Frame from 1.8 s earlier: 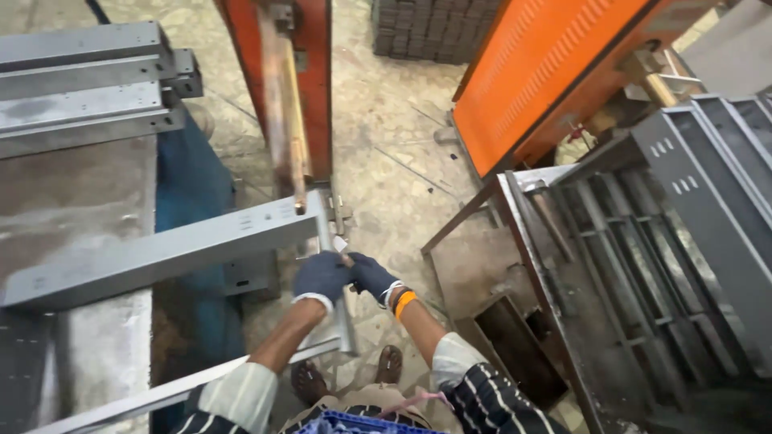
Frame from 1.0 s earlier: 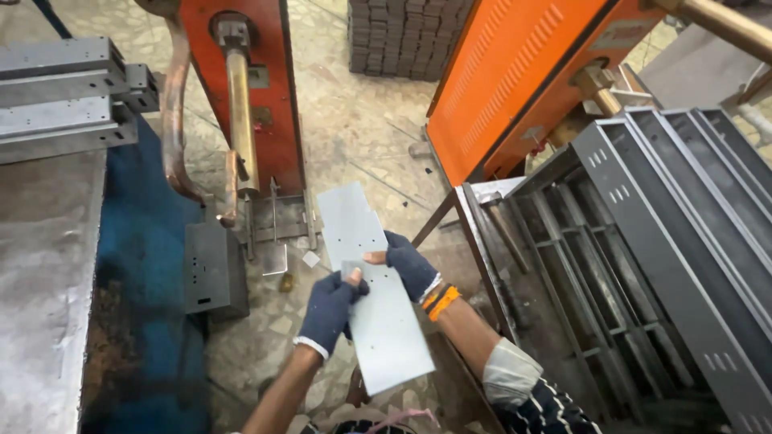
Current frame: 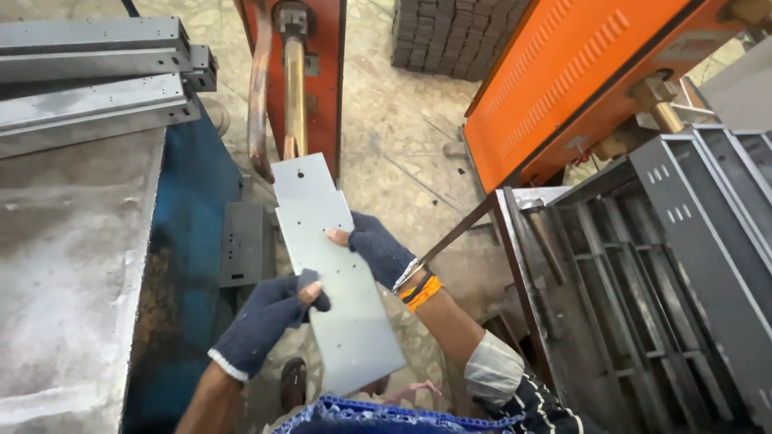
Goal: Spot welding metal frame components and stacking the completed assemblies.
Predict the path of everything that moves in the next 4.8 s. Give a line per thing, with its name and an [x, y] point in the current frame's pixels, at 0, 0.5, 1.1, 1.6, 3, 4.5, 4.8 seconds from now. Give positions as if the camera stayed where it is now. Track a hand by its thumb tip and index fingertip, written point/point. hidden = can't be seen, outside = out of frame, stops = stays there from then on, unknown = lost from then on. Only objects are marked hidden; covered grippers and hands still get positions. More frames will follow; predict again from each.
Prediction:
grey sheet-metal frame assembly: [335, 275] [317, 261] [315, 266] [307, 261] [305, 262] [323, 269] [327, 270]
small flat metal strip: [306, 285] [293, 294] [234, 192] hidden hidden hidden hidden
left hand: [313, 283]/[322, 306] [304, 289]/[311, 311] [242, 198]/[244, 184] [246, 182]/[255, 161] [274, 187]/[266, 154] [264, 191]/[273, 176] [263, 189]/[272, 177]
right hand: [332, 233]/[321, 223] [289, 269]/[318, 188] [297, 270]/[307, 191] [295, 269]/[307, 186] [290, 268]/[303, 190] [290, 269]/[298, 195] [286, 268]/[300, 196]

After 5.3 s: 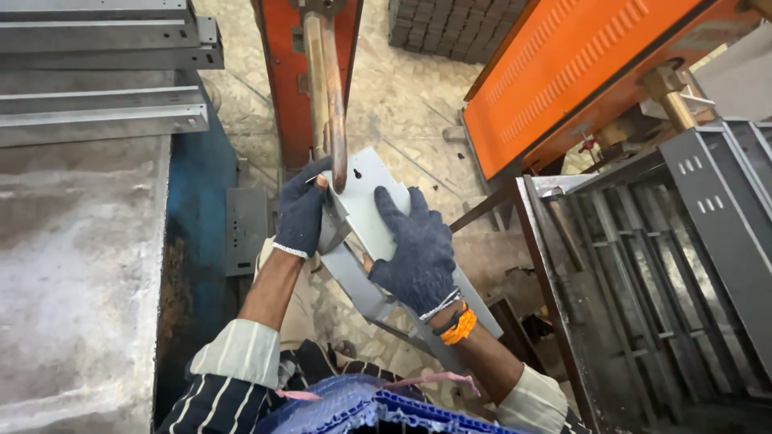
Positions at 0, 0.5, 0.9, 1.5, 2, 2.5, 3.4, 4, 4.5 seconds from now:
grey sheet-metal frame assembly: [398, 259] [398, 259] [401, 260] [404, 260] [402, 261] [402, 254] [418, 233] [425, 236] [412, 247]
left hand: [325, 176]/[336, 165] [324, 182]/[326, 167] [366, 219]/[327, 168] [359, 208]/[327, 174] [354, 194]/[324, 173] [363, 194]/[323, 164] [369, 220]/[326, 184] [372, 224]/[323, 190] [365, 230]/[326, 185]
right hand: [367, 261]/[379, 189] [365, 262]/[378, 192] [370, 267]/[380, 192] [371, 268]/[383, 193] [369, 266]/[384, 193] [363, 254]/[376, 185] [398, 253]/[383, 186] [399, 242]/[388, 190] [393, 263]/[388, 194]

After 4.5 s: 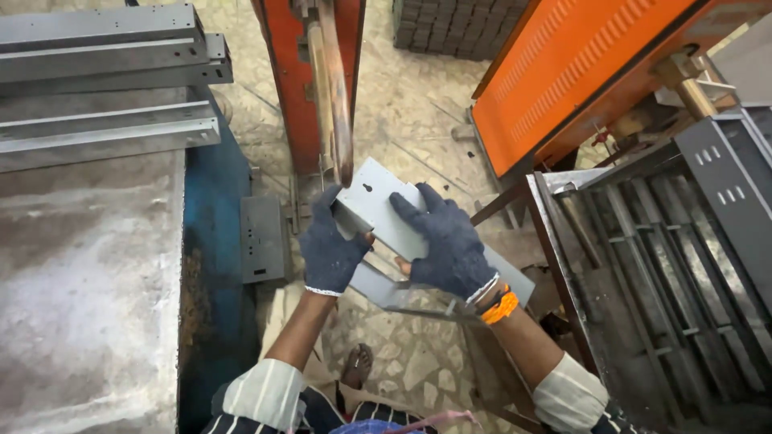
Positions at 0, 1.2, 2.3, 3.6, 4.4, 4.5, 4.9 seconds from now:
grey sheet-metal frame assembly: [420, 247] [443, 329] [417, 310] [390, 306] [317, 362] [313, 368] [294, 334]
small flat metal strip: hidden hidden hidden [258, 220] [338, 238] [333, 235] [289, 211]
left hand: [373, 231]/[333, 188] [351, 271]/[350, 241] [364, 257]/[364, 260] [237, 235]/[249, 239] [325, 252]/[331, 264] [320, 251]/[327, 260] [276, 228]/[284, 240]
right hand: [401, 264]/[394, 196] [389, 318]/[434, 239] [565, 282]/[635, 215] [442, 305]/[463, 301] [410, 310]/[404, 282] [407, 298]/[398, 271] [366, 254]/[364, 235]

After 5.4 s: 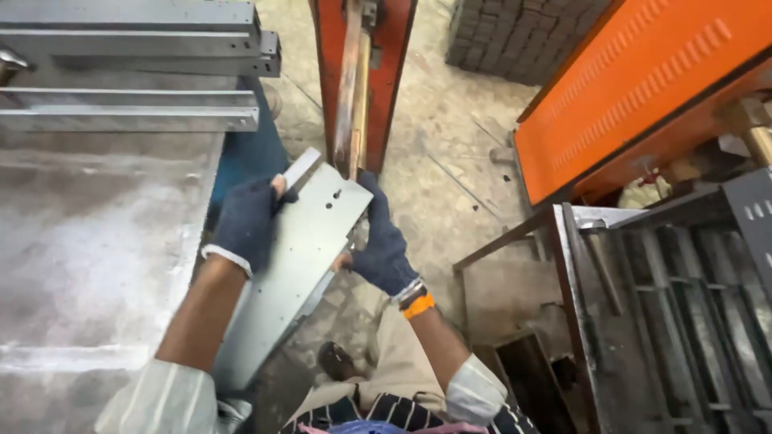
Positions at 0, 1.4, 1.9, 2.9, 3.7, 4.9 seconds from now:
grey sheet-metal frame assembly: [283, 277] [290, 277] [298, 272] [297, 268] [296, 265] [291, 270]
small flat metal strip: [300, 168] [311, 232] [392, 185] [381, 175] hidden hidden
left hand: [279, 182]/[287, 199] [300, 235]/[306, 230] [314, 193]/[310, 167] [314, 192]/[308, 164] [316, 188]/[308, 162] [310, 194]/[308, 173]
right hand: [323, 262]/[368, 174] [325, 241]/[327, 228] [403, 195]/[399, 183] [386, 179]/[382, 167] [370, 209]/[368, 154] [335, 215]/[367, 169]

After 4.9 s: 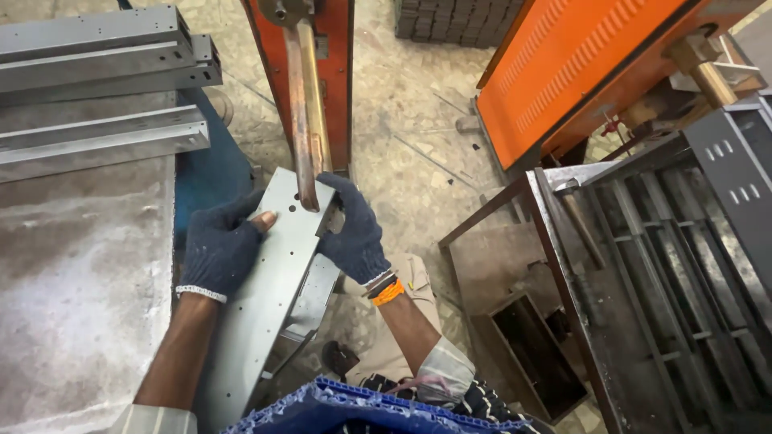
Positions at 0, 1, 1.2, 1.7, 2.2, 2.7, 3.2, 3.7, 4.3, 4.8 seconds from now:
left hand: [270, 213]/[265, 190] [273, 220]/[264, 197] [274, 221]/[265, 198] [274, 222]/[266, 203] [276, 218]/[269, 198] [274, 221]/[263, 199] [271, 221]/[261, 201] [267, 221]/[259, 199] [271, 218]/[269, 197] [274, 195]/[267, 180]
right hand: [302, 229]/[326, 177] [321, 231]/[325, 182] [332, 201]/[323, 184] [334, 198]/[326, 185] [311, 250]/[332, 180] [308, 236]/[330, 182] [301, 237]/[327, 183] [299, 242]/[327, 187] [312, 235]/[328, 195] [308, 217]/[332, 168]

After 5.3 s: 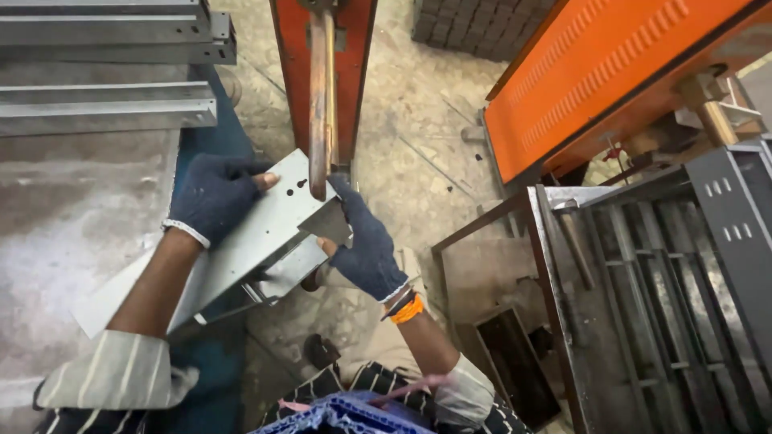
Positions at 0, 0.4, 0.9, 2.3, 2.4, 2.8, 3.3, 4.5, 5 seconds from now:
grey sheet-metal frame assembly: [223, 259] [212, 266] [225, 279] [341, 330] [342, 329] [328, 323] [329, 317] [336, 318] [384, 312]
small flat metal strip: hidden hidden hidden hidden hidden hidden [399, 239] [443, 224] [443, 219]
left hand: [271, 180]/[264, 170] [266, 186]/[258, 179] [263, 191]/[257, 195] [347, 240]/[340, 265] [346, 238]/[345, 253] [350, 234]/[338, 251] [364, 235]/[362, 245] [397, 235]/[378, 247] [439, 234]/[429, 233]
right hand: [320, 243]/[336, 181] [320, 252]/[331, 188] [344, 247]/[337, 196] [411, 274]/[410, 253] [410, 273]/[409, 255] [421, 255]/[417, 244] [414, 258]/[402, 250] [454, 226]/[449, 226] [474, 231]/[475, 212]

